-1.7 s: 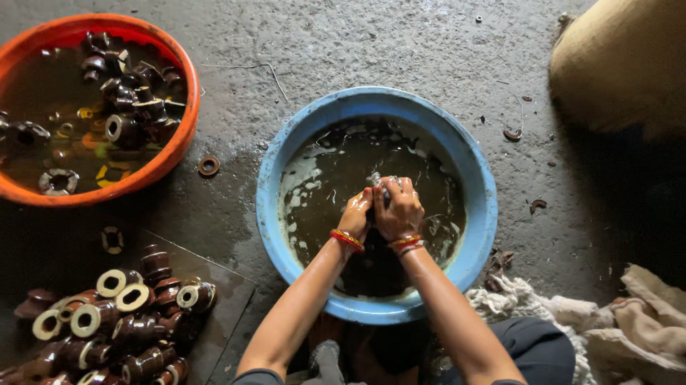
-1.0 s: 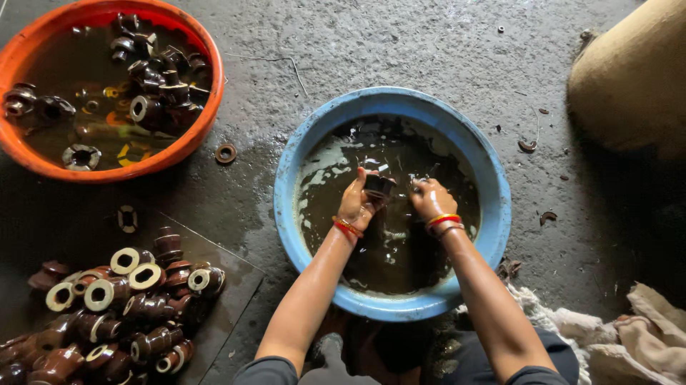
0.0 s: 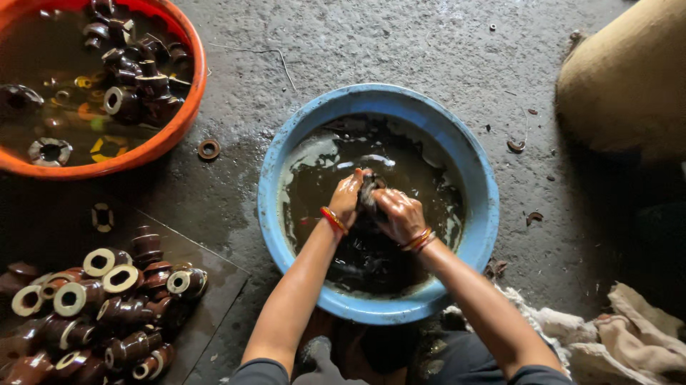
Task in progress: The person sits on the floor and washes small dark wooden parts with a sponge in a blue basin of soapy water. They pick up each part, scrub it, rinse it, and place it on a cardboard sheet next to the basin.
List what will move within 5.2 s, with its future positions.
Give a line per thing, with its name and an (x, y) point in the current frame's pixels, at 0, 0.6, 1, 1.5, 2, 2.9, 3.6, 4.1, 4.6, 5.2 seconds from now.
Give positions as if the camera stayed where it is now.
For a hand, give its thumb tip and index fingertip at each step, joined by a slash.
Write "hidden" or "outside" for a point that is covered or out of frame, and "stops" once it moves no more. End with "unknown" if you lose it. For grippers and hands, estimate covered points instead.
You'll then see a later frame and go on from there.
steel wool scrubber: (371, 196) (404, 180) (389, 173) (378, 178) (383, 171) (422, 184) (424, 184) (424, 191) (408, 194) (404, 196)
brown spool-shaped part with wide white ring: (366, 184) (353, 175) (366, 168) (369, 176) (374, 174) hidden outside (4, 307) (12, 305) (12, 305)
left hand: (361, 170)/(376, 174) (356, 176)/(352, 165) (363, 175)/(366, 173) (363, 171)/(369, 180) (369, 167)/(376, 177) (383, 180)/(374, 152) (26, 288)/(9, 288) (14, 235)/(21, 232) (350, 158)/(343, 132) (348, 207)/(347, 195)
right hand: (372, 214)/(373, 194) (396, 192)/(402, 171) (386, 184)/(376, 158) (378, 188)/(369, 164) (383, 184)/(382, 157) (412, 193)/(419, 182) (418, 194)/(428, 189) (414, 198)/(427, 188) (405, 211)/(413, 182) (400, 212)/(408, 184)

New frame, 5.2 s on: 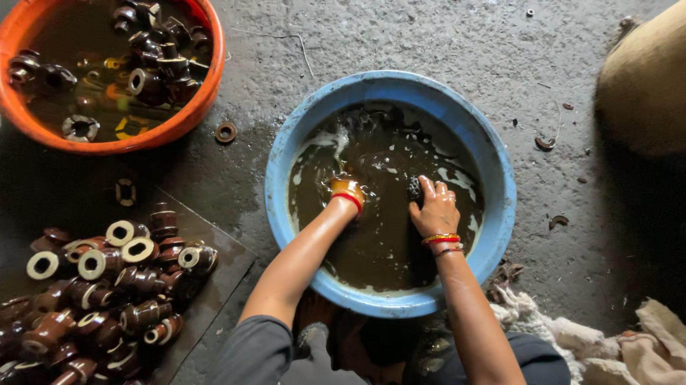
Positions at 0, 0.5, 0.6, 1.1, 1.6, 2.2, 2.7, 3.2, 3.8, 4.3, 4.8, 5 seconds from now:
steel wool scrubber: (417, 189) (418, 189) (415, 191) (388, 177) (382, 184) (388, 178) (423, 166) (395, 174) (391, 178) (401, 177) (417, 164) (389, 168)
dark brown hollow part: hidden hidden hidden (370, 184) (379, 183) (382, 178) (378, 175) (373, 172) (382, 163) (380, 174) (376, 180) (383, 176)
left hand: (360, 197)/(361, 185) (338, 198)/(335, 185) (343, 198)/(336, 181) (360, 158)/(371, 167) (379, 173)/(389, 174) (376, 156)/(381, 184) (361, 158)/(375, 157) (360, 153)/(372, 152) (365, 155)/(389, 155) (373, 159)/(387, 160) (376, 158)/(381, 166) (387, 175)/(392, 168)
right hand: (412, 205)/(422, 177) (407, 209)/(418, 181) (408, 206)/(417, 182) (387, 192)/(388, 164) (387, 187)/(384, 170) (389, 180)/(390, 163) (408, 171)/(423, 157) (391, 172)/(393, 161) (377, 185)/(382, 166) (389, 182)/(388, 162) (406, 161)/(405, 152) (393, 171)/(387, 156)

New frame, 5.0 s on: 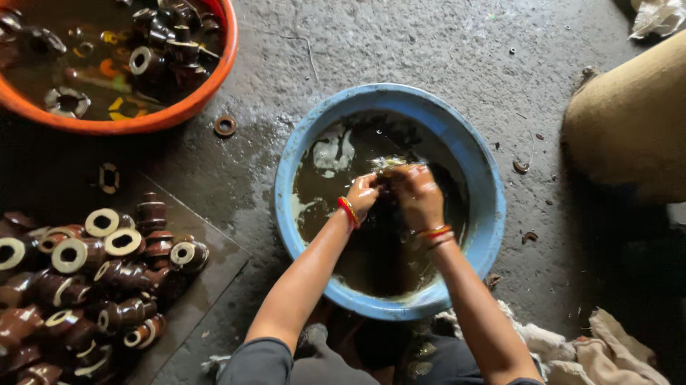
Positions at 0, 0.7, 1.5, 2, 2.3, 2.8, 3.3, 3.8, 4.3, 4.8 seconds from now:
steel wool scrubber: (397, 176) (404, 168) (400, 175) (412, 174) (402, 178) (407, 190) (423, 175) (371, 173) (397, 173) (398, 175)
dark brown hollow part: (382, 184) (393, 173) (390, 183) (403, 180) (393, 182) (397, 176) (379, 174) (354, 180) (375, 178) (375, 184)
left hand: (386, 183)/(391, 178) (380, 192)/(393, 174) (387, 204)/(401, 168) (390, 204)/(408, 190) (390, 204)/(403, 169) (387, 200)/(402, 178) (375, 169)/(384, 161) (352, 165)/(368, 166) (362, 158)/(373, 162) (383, 175)/(370, 167)
right hand: (400, 180)/(397, 165) (400, 153)/(398, 153) (402, 174)/(403, 167) (410, 162)/(400, 157) (403, 174)/(401, 165) (411, 158)/(404, 157) (400, 192)/(407, 175) (373, 187)/(366, 172) (404, 151)/(408, 152) (396, 165)/(389, 160)

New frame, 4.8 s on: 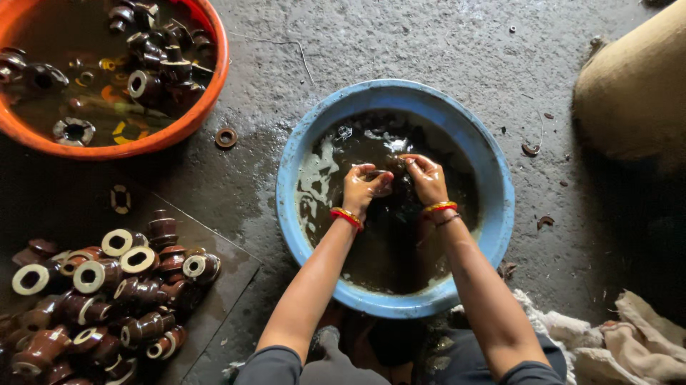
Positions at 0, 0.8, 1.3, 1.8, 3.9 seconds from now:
steel wool scrubber: (400, 171) (391, 188) (431, 194) hidden hidden
dark brown hollow part: (378, 182) (377, 182) hidden hidden (163, 377)
left hand: (385, 172)/(372, 165) (374, 160)/(385, 162) (426, 180)/(420, 167) (177, 258)/(163, 258) outside
right hand: (396, 161)/(389, 157) (382, 199)/(392, 178) (419, 195)/(426, 187) (393, 193)/(397, 180) (410, 207)/(412, 198)

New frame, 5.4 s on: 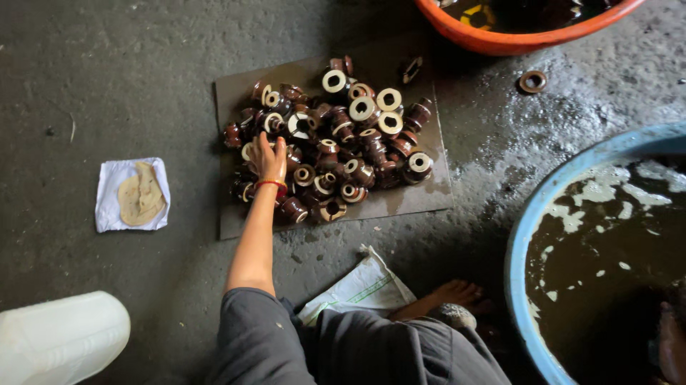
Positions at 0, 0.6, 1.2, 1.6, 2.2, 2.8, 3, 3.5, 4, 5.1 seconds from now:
dark brown hollow part: (332, 210) (332, 210) (332, 210) (380, 194) (362, 151) hidden hidden hidden hidden hidden
small brown part with cream ring: hidden hidden hidden hidden hidden hidden hidden hidden (625, 255) (640, 232)
left hand: (286, 131)/(261, 118) (381, 121)/(374, 95) (420, 270)/(431, 251) (384, 206)/(380, 194) (370, 160)/(366, 138) (645, 228)/(656, 200) (600, 235)/(627, 212) (559, 252)/(558, 239) (628, 247)/(649, 240) (637, 219)/(685, 211)
right hand: (652, 316)/(666, 313) (664, 310)/(685, 310) outside unknown

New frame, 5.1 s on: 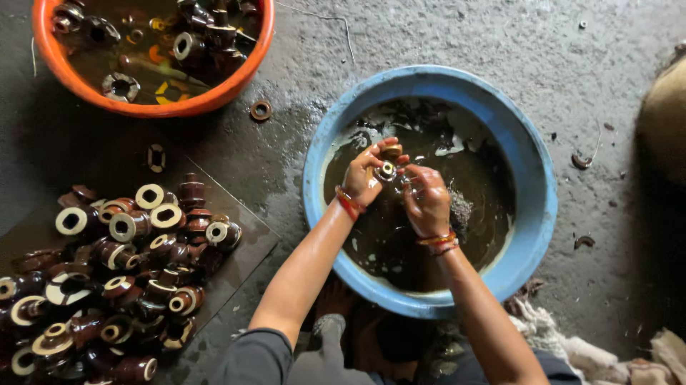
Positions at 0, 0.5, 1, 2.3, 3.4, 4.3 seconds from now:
small brown part with cream ring: (387, 169) (398, 173) (404, 177) (392, 174) (396, 171) (395, 187)
left hand: (379, 163)/(394, 141) (391, 156)/(404, 162) (395, 160)/(409, 175) (381, 156)/(396, 168) (383, 154)/(408, 169) (388, 160)/(407, 179)
right hand: (401, 187)/(405, 165) (404, 184)/(407, 166) (395, 187)/(412, 167) (393, 186)/(402, 175) (412, 188)/(422, 165) (394, 200)/(395, 185)

